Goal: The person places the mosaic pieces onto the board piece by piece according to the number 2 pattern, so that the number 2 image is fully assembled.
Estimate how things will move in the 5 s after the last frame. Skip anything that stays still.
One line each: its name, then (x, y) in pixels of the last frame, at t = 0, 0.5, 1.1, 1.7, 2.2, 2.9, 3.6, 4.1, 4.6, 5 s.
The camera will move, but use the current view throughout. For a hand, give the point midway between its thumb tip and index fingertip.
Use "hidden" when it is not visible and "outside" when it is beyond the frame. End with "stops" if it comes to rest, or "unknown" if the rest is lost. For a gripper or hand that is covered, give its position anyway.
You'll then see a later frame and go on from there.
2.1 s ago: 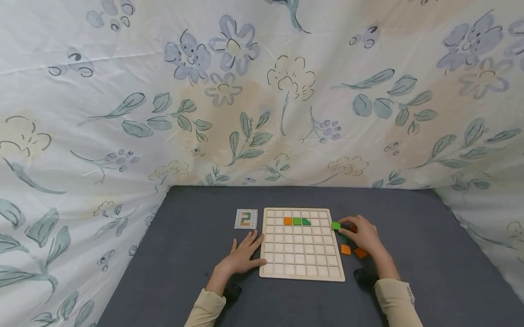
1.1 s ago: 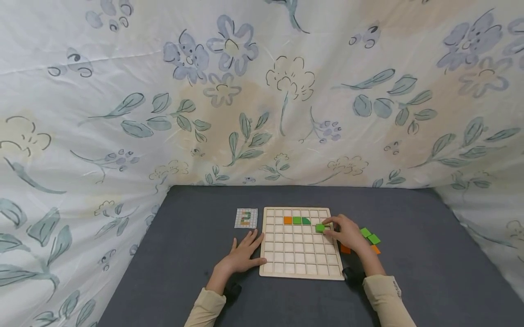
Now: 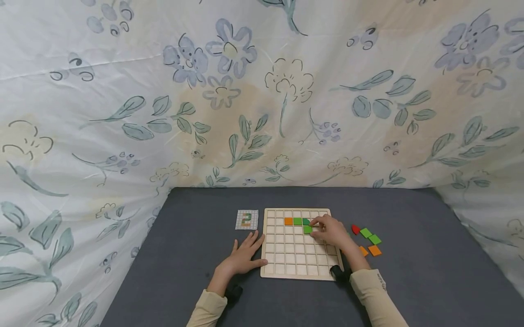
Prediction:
right hand: (312, 231) (311, 232) (316, 231) (324, 231) (334, 231) (347, 233) (354, 234) (350, 237) stops

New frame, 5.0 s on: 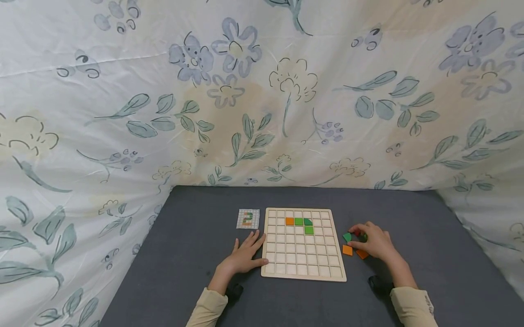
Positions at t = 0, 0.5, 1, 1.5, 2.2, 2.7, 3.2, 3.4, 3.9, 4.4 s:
dark green quarter-circle tile: (347, 236) (347, 234) (344, 232) (335, 231) (322, 233) (317, 235) (310, 238) stops
right hand: (351, 239) (350, 236) (346, 234) (339, 234) (325, 237) (319, 239) (313, 242) (313, 242) (314, 241) (318, 239)

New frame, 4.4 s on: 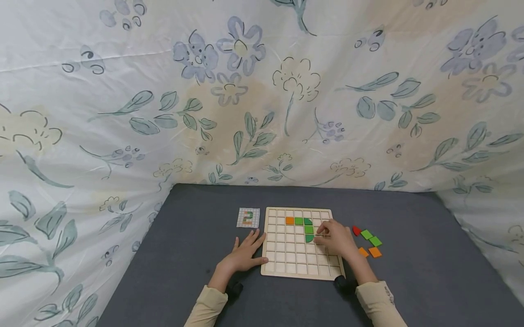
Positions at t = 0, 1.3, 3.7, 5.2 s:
light green square tile: (367, 234) hidden (367, 235) (355, 229)
right hand: (318, 239) (344, 233) (373, 241) (361, 233)

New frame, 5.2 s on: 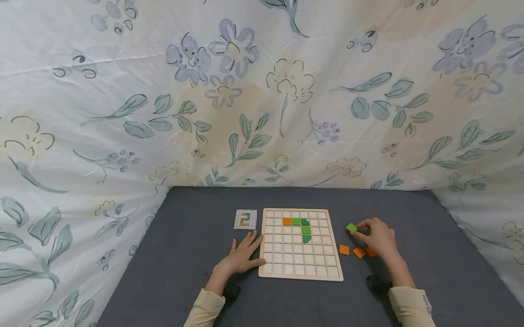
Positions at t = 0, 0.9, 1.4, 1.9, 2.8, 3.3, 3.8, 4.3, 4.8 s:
light green square tile: (351, 228) (331, 226) (321, 227) (311, 229) (302, 234) (298, 238) stops
right hand: (358, 232) (336, 229) (325, 229) (315, 232) (305, 237) (301, 241) (300, 242) (302, 240) (308, 236)

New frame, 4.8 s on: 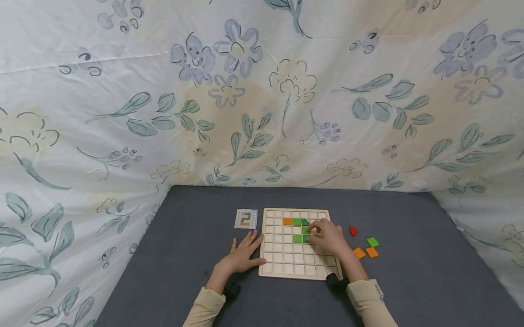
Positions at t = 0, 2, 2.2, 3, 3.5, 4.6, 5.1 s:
red quarter-circle tile: (353, 231) (353, 231) (353, 231) (354, 229) (352, 230) (338, 226) (326, 224)
right hand: (309, 236) (348, 231) (351, 232) (357, 230) (356, 232) (343, 229) (331, 227)

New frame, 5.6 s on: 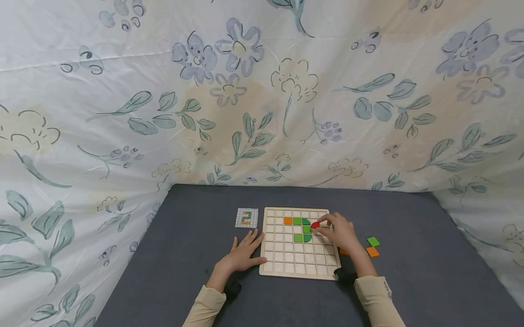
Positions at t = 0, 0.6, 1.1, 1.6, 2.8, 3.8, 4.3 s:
red quarter-circle tile: (315, 224) (304, 227) (296, 229) (291, 233) (289, 237) stops
right hand: (319, 227) (308, 230) (299, 232) (293, 235) (292, 240) (301, 239) (313, 238)

